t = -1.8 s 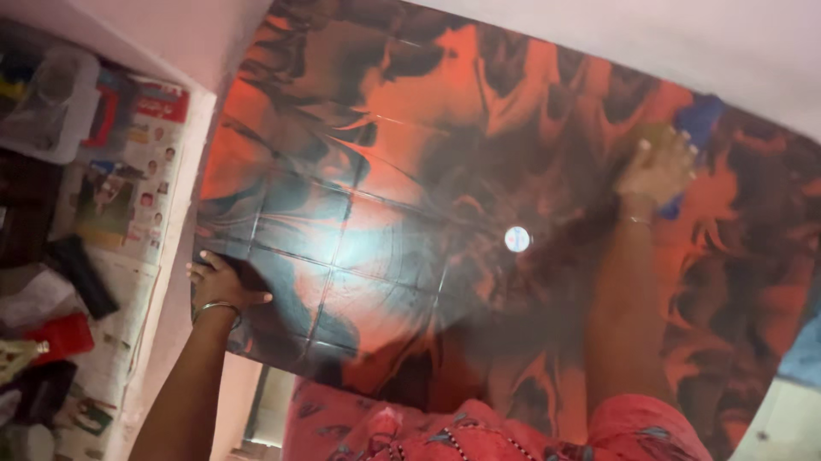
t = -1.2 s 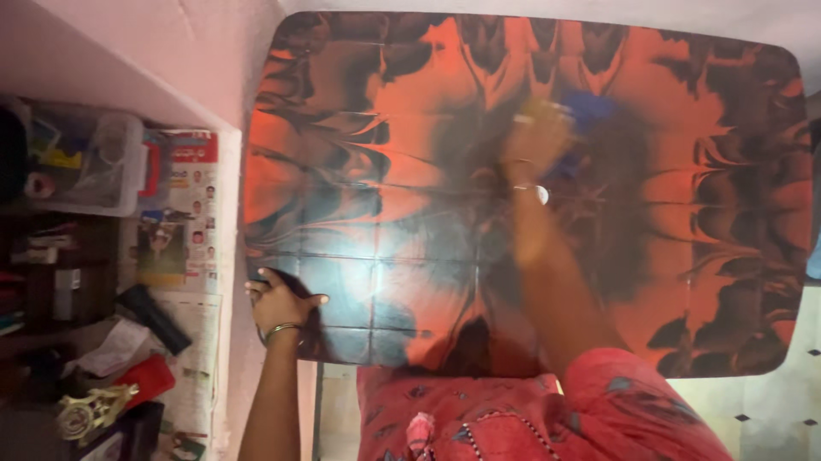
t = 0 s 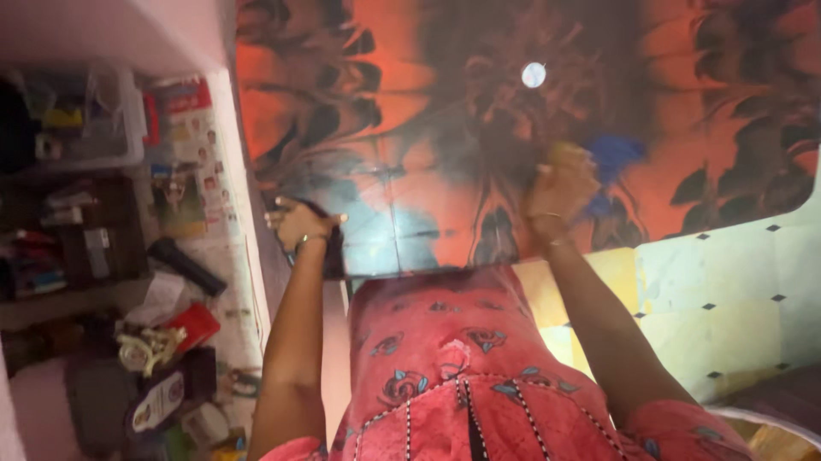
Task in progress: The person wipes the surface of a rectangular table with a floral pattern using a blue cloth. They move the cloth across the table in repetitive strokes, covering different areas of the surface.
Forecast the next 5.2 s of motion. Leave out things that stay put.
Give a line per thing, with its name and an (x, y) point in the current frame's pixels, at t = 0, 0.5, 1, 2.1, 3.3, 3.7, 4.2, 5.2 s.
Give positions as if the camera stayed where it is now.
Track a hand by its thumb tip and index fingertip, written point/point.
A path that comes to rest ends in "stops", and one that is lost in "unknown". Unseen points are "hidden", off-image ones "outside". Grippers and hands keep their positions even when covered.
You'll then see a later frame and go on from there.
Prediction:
blue and olive cloth: (593, 169) (448, 198) (703, 129) outside outside (272, 70) (318, 246) (606, 164)
left hand: (346, 220)/(271, 201) (346, 222)/(272, 202) (390, 197)/(335, 154) (522, 136)/(477, 78) (364, 164)/(308, 136) (363, 165)/(311, 147) (325, 283)/(307, 290) (418, 309)/(422, 288)
right hand: (540, 172)/(571, 152) (450, 228)/(442, 199) (674, 139)/(700, 118) outside outside (258, 112)/(248, 98) (338, 280)/(312, 282) (633, 168)/(604, 158)

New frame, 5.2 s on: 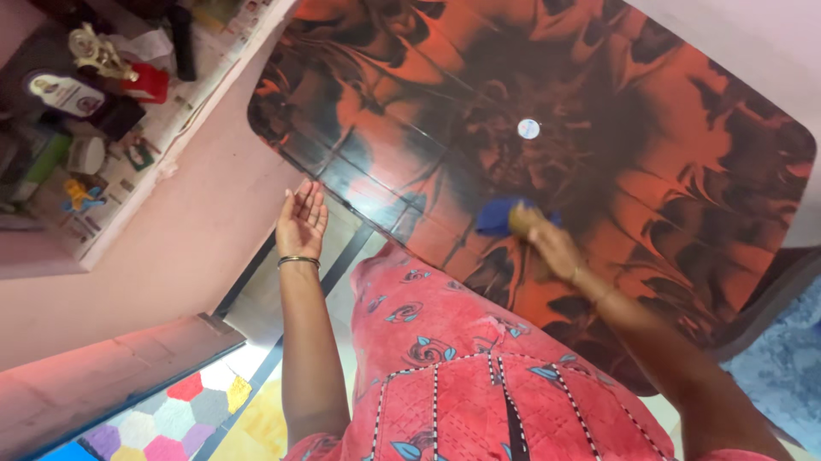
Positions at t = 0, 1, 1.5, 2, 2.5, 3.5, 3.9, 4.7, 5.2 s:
blue and olive cloth: (513, 218) (444, 86) outside outside (723, 120) (439, 27) (537, 56) (604, 214) (288, 103)
left hand: (291, 190)/(311, 186) (350, 118)/(341, 111) (397, 87)/(369, 28) (394, 95)/(371, 36) (381, 97)/(362, 34) (388, 94)/(368, 37) (389, 94)/(368, 33) (386, 107)/(352, 62) (222, 101)/(194, 80)
right hand: (527, 235)/(517, 214) (431, 115)/(424, 85) outside outside (703, 112)/(731, 103) (419, 52)/(436, 26) (519, 76)/(543, 54) (575, 200)/(603, 199) (282, 132)/(282, 103)

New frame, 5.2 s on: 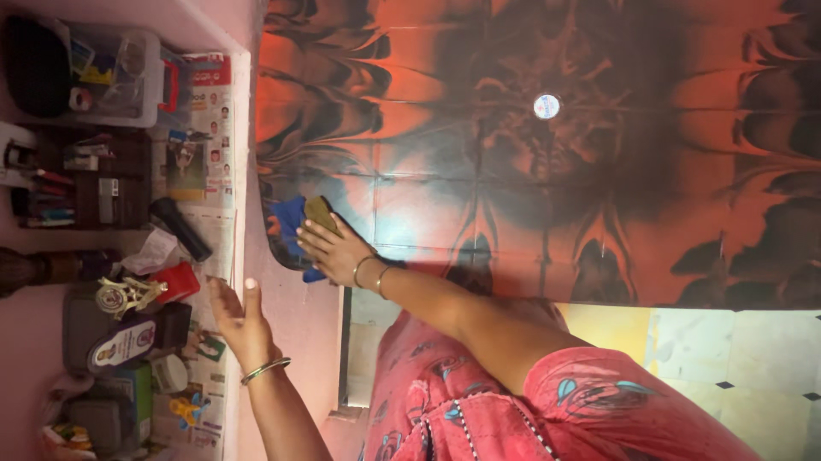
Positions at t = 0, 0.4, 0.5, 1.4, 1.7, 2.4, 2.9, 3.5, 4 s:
blue and olive cloth: (305, 230) (565, 142) (642, 150) (544, 250) (348, 249) (338, 269) (644, 262) (770, 187) (716, 183)
left hand: (257, 282)/(220, 276) (404, 223)/(373, 200) (423, 223)/(393, 199) (299, 297)/(299, 283) (225, 344)/(228, 329) (233, 354)/(237, 338) (462, 267)/(465, 251) (437, 233)/(435, 226) (499, 156)/(495, 144)
right hand: (317, 261)/(301, 234) (555, 178)/(568, 143) (621, 178)/(644, 145) (524, 293)/(529, 257) (362, 293)/(336, 269) (368, 290)/(356, 286) (628, 296)/(636, 263) (711, 205)/(744, 176) (699, 208)/(722, 174)

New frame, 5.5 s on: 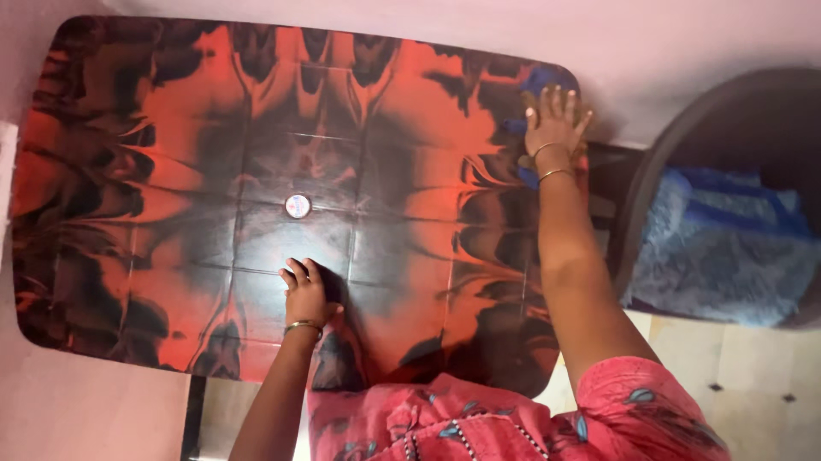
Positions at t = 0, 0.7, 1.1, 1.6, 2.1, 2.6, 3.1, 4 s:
blue and olive cloth: (541, 118) (336, 240) (487, 106) (436, 226) (263, 174) (280, 58) (64, 119) (384, 188)
left hand: (340, 309)/(304, 258) (341, 310)/(304, 258) (342, 308)/(304, 256) (344, 304)/(307, 257) (152, 278)/(103, 240) (116, 267)/(65, 222) stops
right hand: (531, 111)/(547, 86) (329, 259)/(311, 232) (473, 114)/(485, 87) (415, 252)/(422, 220) (243, 190)/(237, 162) (256, 50)/(263, 23) (41, 146)/(26, 125) (354, 191)/(380, 173)

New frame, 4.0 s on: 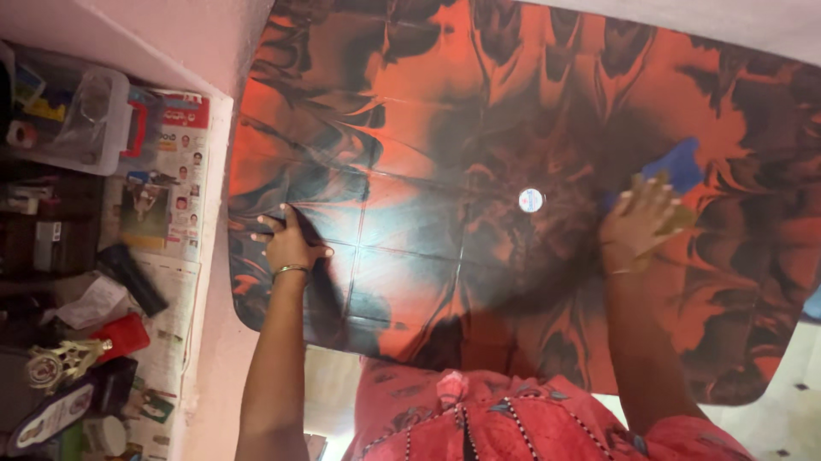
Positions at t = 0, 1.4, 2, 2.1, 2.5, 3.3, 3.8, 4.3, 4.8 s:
blue and olive cloth: (662, 190) (636, 326) (684, 261) (705, 268) (672, 230) (752, 128) (589, 50) (621, 29) (820, 180)
left hand: (331, 253)/(281, 202) (455, 287)/(417, 274) (498, 309)/(465, 297) (494, 309)/(461, 298) (471, 279)/(441, 263) (500, 224)/(473, 167) (500, 226)/(476, 169) (497, 227)/(471, 169) (488, 225)/(462, 167)
right hand: (619, 190)/(649, 172) (646, 336)/(647, 305) (706, 320)/(695, 300) (728, 311)/(729, 288) (677, 223)/(696, 190) (729, 128)/(752, 101) (576, 73)/(582, 46) (615, 37)/(608, 25) outside

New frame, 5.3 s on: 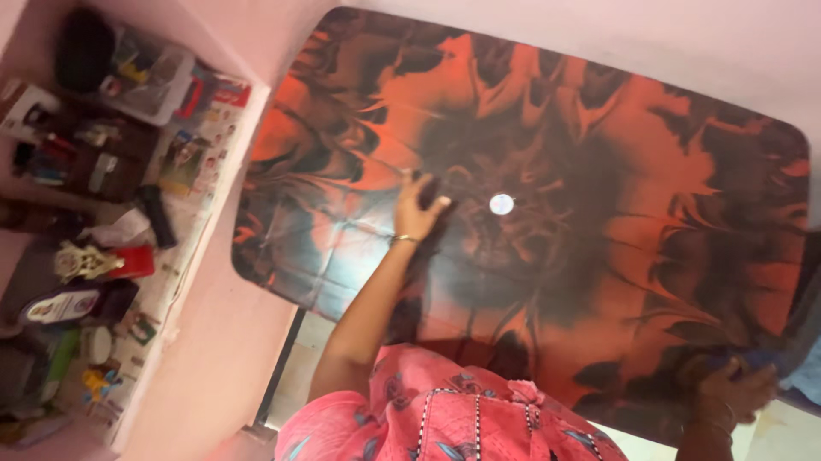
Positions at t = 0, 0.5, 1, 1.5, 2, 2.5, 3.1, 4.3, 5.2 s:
blue and olive cloth: (729, 371) (711, 392) (719, 401) (716, 403) (717, 408) (565, 308) (350, 130) (300, 120) (258, 261)
red and black patterned table: (502, 205) (502, 205) (501, 202) (500, 203) (501, 201) (508, 180) stops
left hand: (443, 205)/(423, 177) (295, 276)/(270, 283) (304, 278)/(275, 280) (305, 281)/(275, 280) (305, 272)/(311, 277) (318, 265)/(268, 272) (310, 271)/(247, 247) (307, 268)/(247, 243) (278, 305)/(224, 311)
right hand: (740, 346)/(789, 359) (710, 361)/(769, 399) (727, 385)/(757, 385) (730, 392)/(746, 390) (734, 390)/(755, 393) (548, 306)/(583, 286) (345, 137)/(342, 102) (285, 105)/(290, 96) (252, 279)/(246, 271)

